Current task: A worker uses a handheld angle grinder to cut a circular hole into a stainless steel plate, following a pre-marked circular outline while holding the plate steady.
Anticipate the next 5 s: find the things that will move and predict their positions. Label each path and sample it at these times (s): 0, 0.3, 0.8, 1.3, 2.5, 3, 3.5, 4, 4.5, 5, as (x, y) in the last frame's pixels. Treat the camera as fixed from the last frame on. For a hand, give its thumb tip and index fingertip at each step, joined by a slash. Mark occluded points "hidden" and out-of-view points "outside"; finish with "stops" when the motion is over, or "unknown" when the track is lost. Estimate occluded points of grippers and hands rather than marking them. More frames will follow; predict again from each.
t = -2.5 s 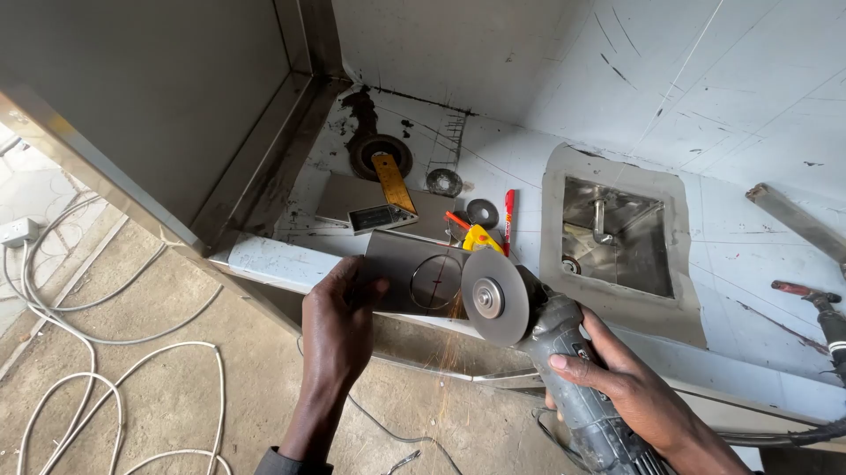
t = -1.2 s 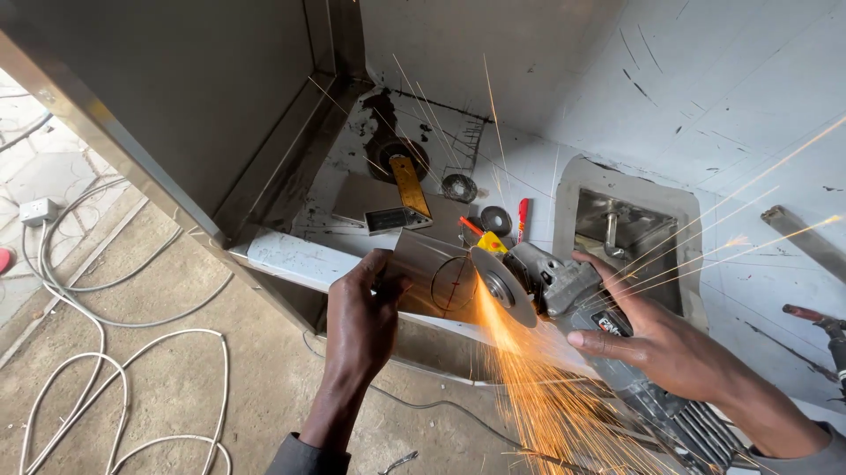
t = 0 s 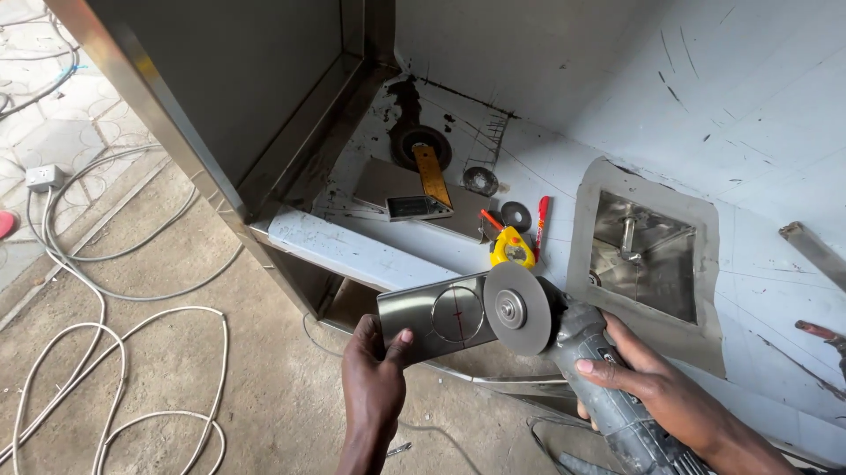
gray angle grinder: (590, 364) (586, 368) (594, 355) (596, 327) (631, 424) (612, 416) (603, 408) (603, 403) (607, 391) (607, 375)
steel plate with marked circle: (439, 318) (436, 319) (440, 319) (437, 321) (474, 336) (479, 342) stops
left hand: (409, 332)/(407, 336) (409, 333)/(407, 328) (411, 335)/(414, 328) (412, 333)/(411, 320) (456, 385)/(450, 366) (456, 391)/(457, 378) (462, 396)/(451, 394) stops
right hand: (582, 360)/(575, 306) (578, 364)/(583, 303) (577, 353)/(596, 286) (576, 335)/(561, 252) (639, 422)/(621, 365) (609, 416)/(590, 380) (602, 407)/(583, 373) (603, 401)/(594, 357) (593, 371)/(600, 324) (587, 366)/(603, 314)

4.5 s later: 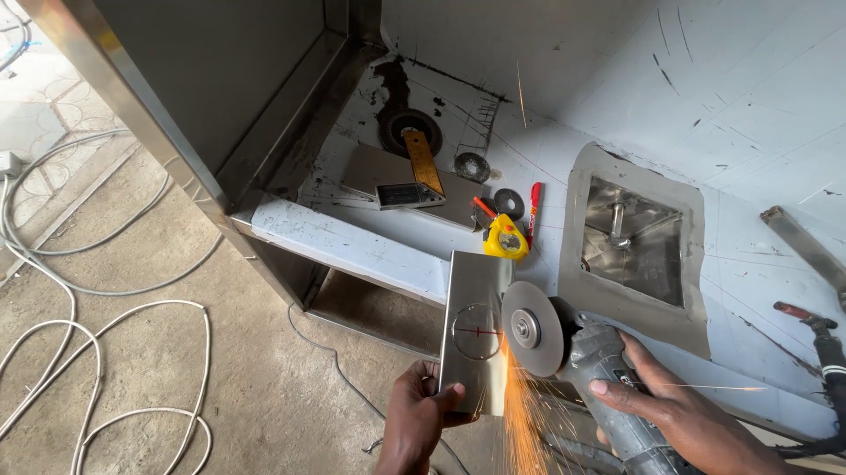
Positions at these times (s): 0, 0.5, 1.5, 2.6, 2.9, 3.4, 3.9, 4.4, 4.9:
gray angle grinder: (607, 379) (607, 362) (605, 338) (610, 367) (604, 401) (595, 402) (599, 395) (606, 376) (619, 354)
steel plate with marked circle: (476, 332) (475, 332) (474, 336) (458, 335) (465, 320) stops
left hand: (462, 387)/(451, 384) (460, 384)/(450, 381) (458, 385)/(441, 384) (421, 374)/(422, 341) (419, 349)/(420, 322) (424, 349)/(429, 318) stops
right hand: (595, 360)/(598, 311) (588, 354)/(601, 301) (587, 347)/(583, 272) (610, 364)/(598, 306) (602, 402)/(581, 350) (599, 404)/(570, 362) (596, 393)/(579, 341) (600, 374)/(597, 308) (598, 362)/(590, 273)

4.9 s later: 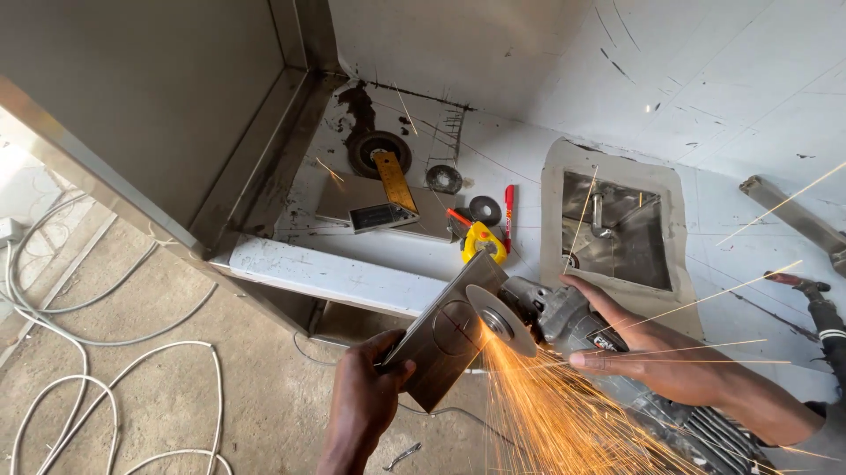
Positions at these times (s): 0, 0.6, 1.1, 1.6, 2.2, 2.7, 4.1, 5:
gray angle grinder: (595, 348) (619, 399) (600, 387) (576, 380) (575, 373) (579, 358) (622, 396) (607, 402)
steel plate with marked circle: (449, 331) (434, 315) (430, 306) (434, 300) (435, 300) (432, 300) (441, 317) (452, 293)
left hand: (410, 369)/(416, 332) (387, 359)/(368, 329) (393, 345)/(393, 320) (391, 325)/(399, 310) (392, 327)/(403, 321) (393, 327)/(400, 335) (418, 263)/(408, 256) (454, 345)/(453, 340)
right hand: (573, 359)/(561, 271) (613, 393)/(580, 337) (595, 387)/(569, 327) (567, 377)/(545, 335) (566, 370)/(544, 336) (566, 350)/(568, 295) (624, 402)/(601, 352) (615, 407)/(589, 365)

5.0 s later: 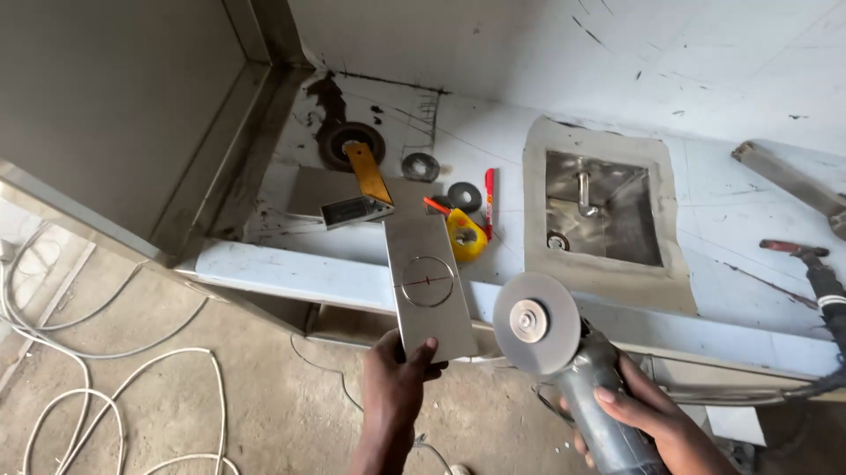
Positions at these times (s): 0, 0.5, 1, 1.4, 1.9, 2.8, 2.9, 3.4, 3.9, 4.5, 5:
gray angle grinder: (592, 389) (557, 406) (548, 405) (548, 400) (550, 385) (560, 362) (561, 360) (561, 347) (569, 334) (567, 325) (588, 360)
steel plate with marked circle: (428, 286) (429, 315) (431, 318) (430, 317) (430, 319) (430, 319) (431, 320) (431, 321) (431, 323) (433, 328) (416, 322)
left hand: (432, 340)/(433, 334) (427, 381)/(432, 371) (426, 382)/(433, 372) (424, 383)/(434, 375) (424, 381)/(428, 381) (424, 384)/(431, 377) (425, 384)/(432, 377) (422, 385)/(429, 378) (419, 388)/(428, 376) (414, 391)/(419, 373) (375, 343)/(368, 315)
right hand: (600, 395)/(574, 351) (557, 407)/(534, 374) (548, 406)/(527, 376) (544, 400)/(527, 363) (540, 382)/(537, 341) (548, 360)/(568, 311) (550, 359)/(568, 307) (542, 347)/(553, 281) (548, 341)/(558, 267) (545, 341)/(524, 248) (588, 355)/(564, 320)

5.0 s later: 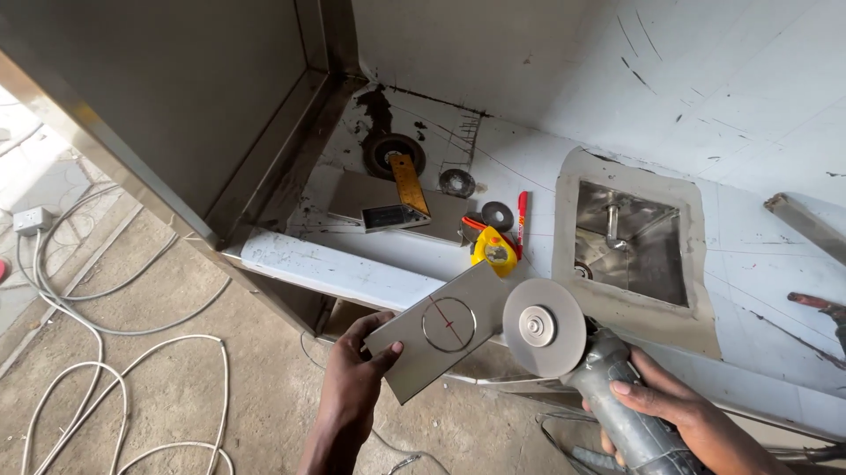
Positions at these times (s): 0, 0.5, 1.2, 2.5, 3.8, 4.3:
gray angle grinder: (611, 387) (585, 395) (592, 385) (607, 336) (637, 412) (591, 399)
steel plate with marked circle: (442, 330) (448, 328) (447, 327) (450, 330) (443, 317) (437, 313)
left hand: (401, 345)/(395, 318) (406, 342)/(400, 317) (409, 340)/(404, 330) (411, 339)/(402, 323) (391, 339)/(396, 334) (390, 321)/(397, 330)
right hand: (612, 380)/(588, 345) (593, 389)/(585, 351) (569, 378)/(585, 325) (588, 346)/(572, 260) (636, 409)/(631, 350) (583, 396)/(567, 336)

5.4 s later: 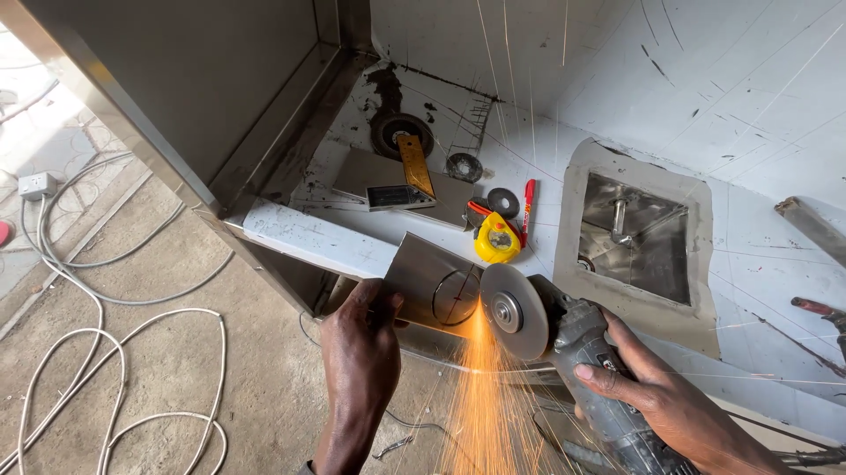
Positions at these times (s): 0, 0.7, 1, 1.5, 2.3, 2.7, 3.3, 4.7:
gray angle grinder: (591, 365) (604, 352) (605, 345) (608, 335) (603, 372) (586, 376) (593, 365) (635, 391)
steel plate with marked circle: (444, 292) (444, 291) (445, 293) (445, 293) (447, 286) (450, 283) (451, 283) (453, 271)
left hand: (395, 299)/(403, 311) (396, 296)/(405, 308) (396, 297)/(399, 314) (392, 297)/(404, 307) (390, 294)/(403, 293) (395, 288)/(404, 297) (397, 286)/(401, 301) (406, 242)/(396, 224)
right hand: (582, 360)/(593, 304) (585, 347)/(593, 274) (584, 345)/(586, 265) (584, 341)/(581, 248) (576, 373)/(577, 288) (583, 376)/(583, 316) (588, 358)/(594, 300) (604, 379)/(598, 319)

